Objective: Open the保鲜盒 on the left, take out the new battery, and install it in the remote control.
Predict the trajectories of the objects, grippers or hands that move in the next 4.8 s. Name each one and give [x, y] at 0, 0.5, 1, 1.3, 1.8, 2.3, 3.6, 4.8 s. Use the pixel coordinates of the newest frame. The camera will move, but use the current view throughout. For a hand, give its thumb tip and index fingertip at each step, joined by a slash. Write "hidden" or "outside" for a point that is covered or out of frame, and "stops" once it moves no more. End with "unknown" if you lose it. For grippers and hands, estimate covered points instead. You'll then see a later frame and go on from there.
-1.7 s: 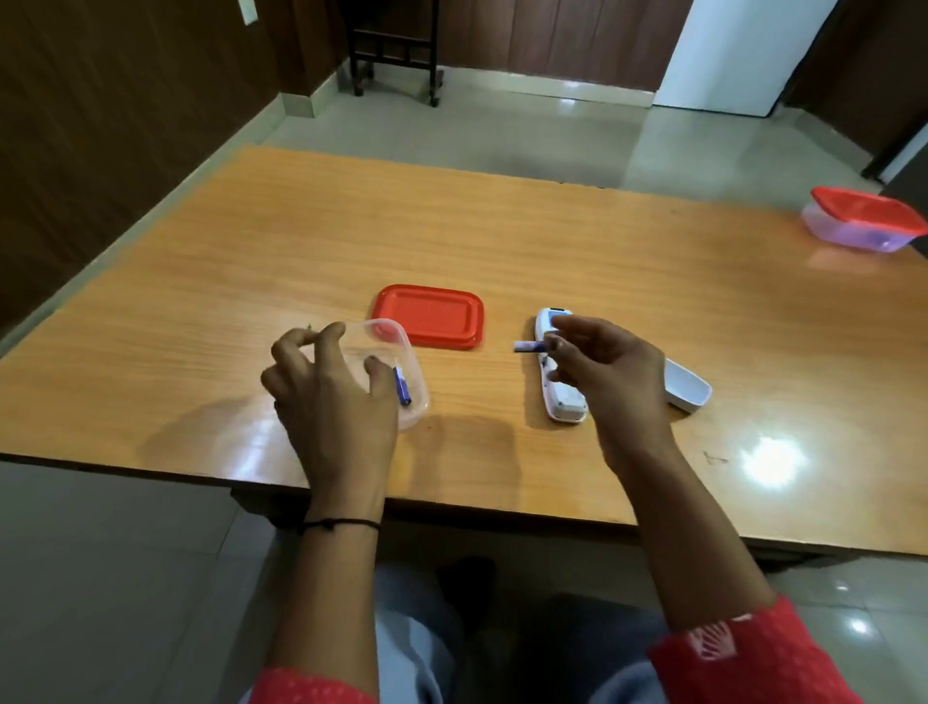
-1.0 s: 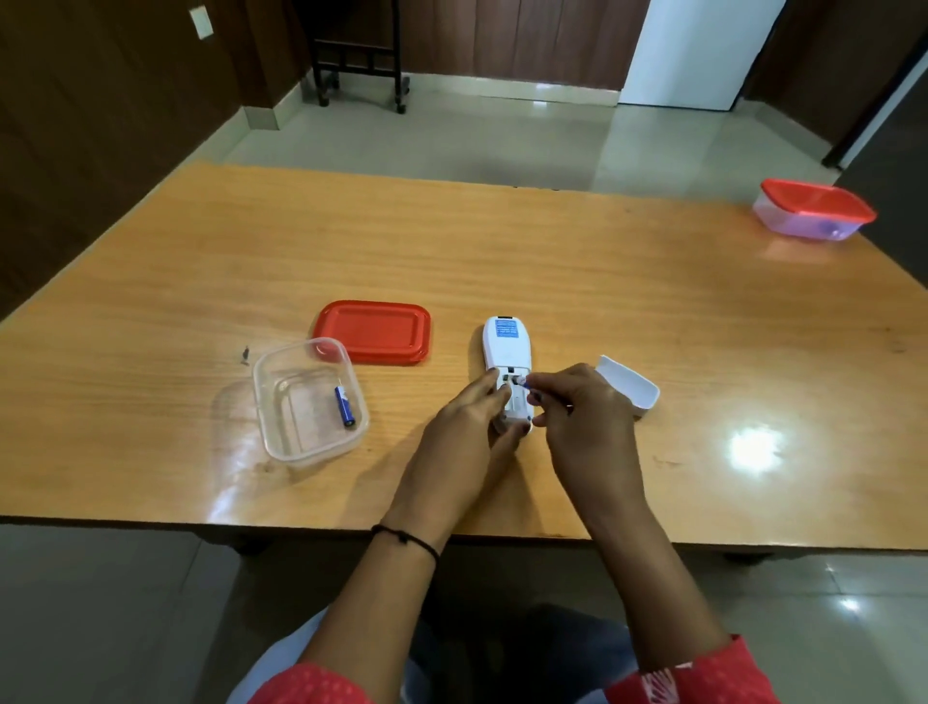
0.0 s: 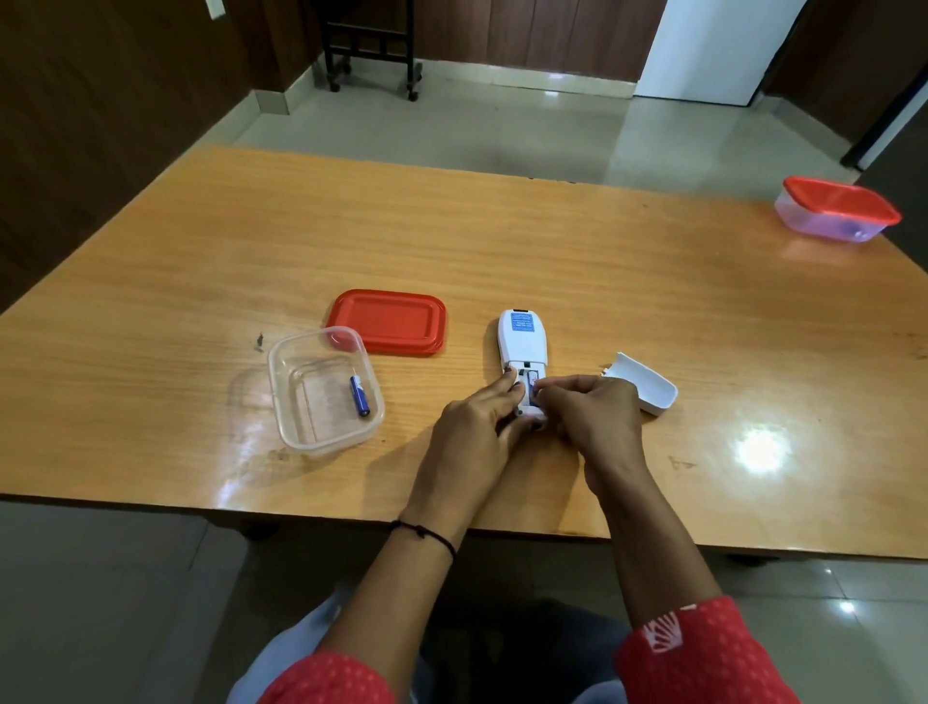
blue battery: [360, 396] [360, 396] [358, 391] [349, 374] [578, 355] [533, 369] hidden [526, 388]
left hand: [533, 420]/[523, 374] [495, 386]/[493, 338] [285, 394]/[286, 343] [286, 390]/[285, 340] [397, 363]/[411, 324] [530, 414]/[519, 356] [526, 407]/[517, 364] [518, 394]/[517, 359]
right hand: [537, 395]/[531, 386] [547, 371]/[541, 353] [358, 397]/[328, 362] [337, 397]/[317, 343] [580, 356]/[568, 345] [558, 350]/[544, 345] [523, 367]/[523, 368] [632, 387]/[651, 356]

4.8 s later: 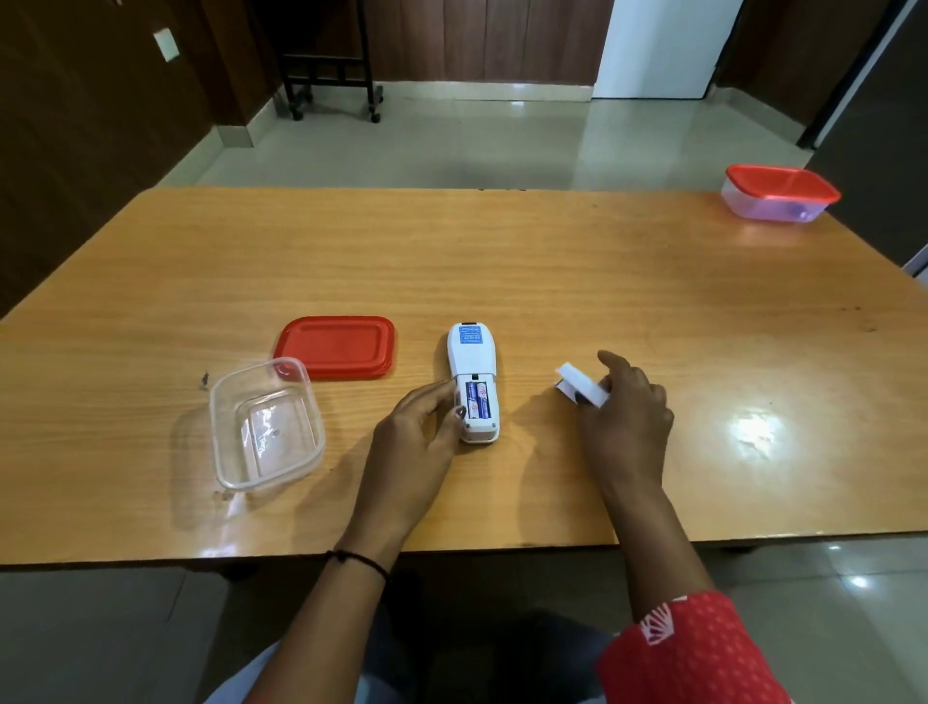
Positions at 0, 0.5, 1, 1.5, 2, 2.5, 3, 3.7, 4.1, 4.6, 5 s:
white remote control: [473, 380] [473, 381] [470, 376] [449, 387] [438, 376] [424, 373] [425, 361] [492, 350] [506, 349] stops
white battery cover: [583, 386] [527, 378] [474, 396] [467, 415] [455, 411] [443, 409] [440, 401] hidden hidden hidden hidden
left hand: [461, 408]/[460, 373] [454, 405]/[456, 364] [444, 401]/[450, 372] [418, 371]/[449, 364] [419, 371]/[444, 354] [431, 377]/[435, 343] [427, 366]/[431, 340] [477, 382]/[475, 354] [492, 360]/[506, 350] [446, 341]/[441, 316] [199, 377]/[202, 340]
right hand: [581, 389]/[598, 356] [505, 362]/[522, 348] [457, 394]/[502, 348] [438, 415]/[471, 354] [429, 421]/[456, 381] [444, 430]/[463, 362] [435, 422]/[451, 378] [489, 382]/[514, 349] [493, 375]/[536, 345] [487, 379]/[522, 330] [333, 370]/[370, 293]

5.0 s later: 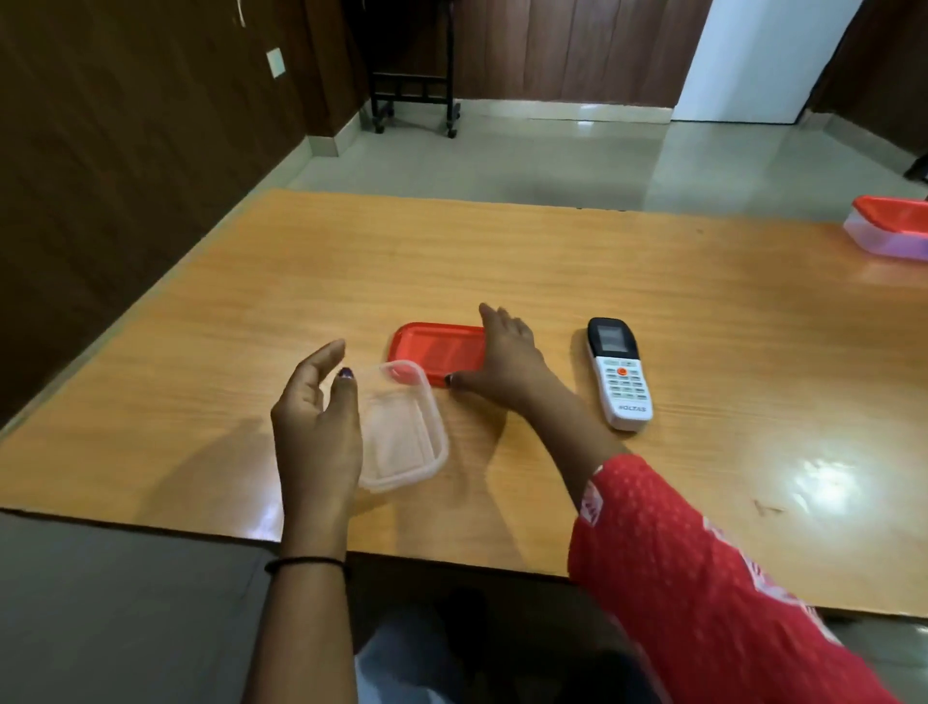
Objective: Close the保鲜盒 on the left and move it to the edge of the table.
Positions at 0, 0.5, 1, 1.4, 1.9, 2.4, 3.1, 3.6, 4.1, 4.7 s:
red plastic lid: [442, 353] [402, 355] [383, 432] [394, 434] [542, 431] [589, 461] [422, 458] [47, 434] [27, 434] outside
clear plastic container: [396, 427] [395, 425] [392, 448] [402, 446] [538, 441] [579, 470] [426, 466] [55, 452] [34, 453] outside
left hand: [345, 373]/[350, 338] [326, 390]/[325, 364] [334, 383]/[347, 375] [353, 394]/[326, 355] [502, 357]/[512, 336] [549, 369]/[518, 438] [368, 361]/[382, 422] [2, 446]/[6, 424] outside [369, 482]/[389, 434]
right hand: [447, 377]/[484, 304] [455, 372]/[422, 339] [367, 509]/[364, 465] [412, 473]/[403, 423] [608, 360]/[594, 429] [655, 365]/[601, 442] [487, 403]/[466, 408] [142, 400]/[160, 436] [129, 393]/[183, 393] [542, 459]/[519, 442]

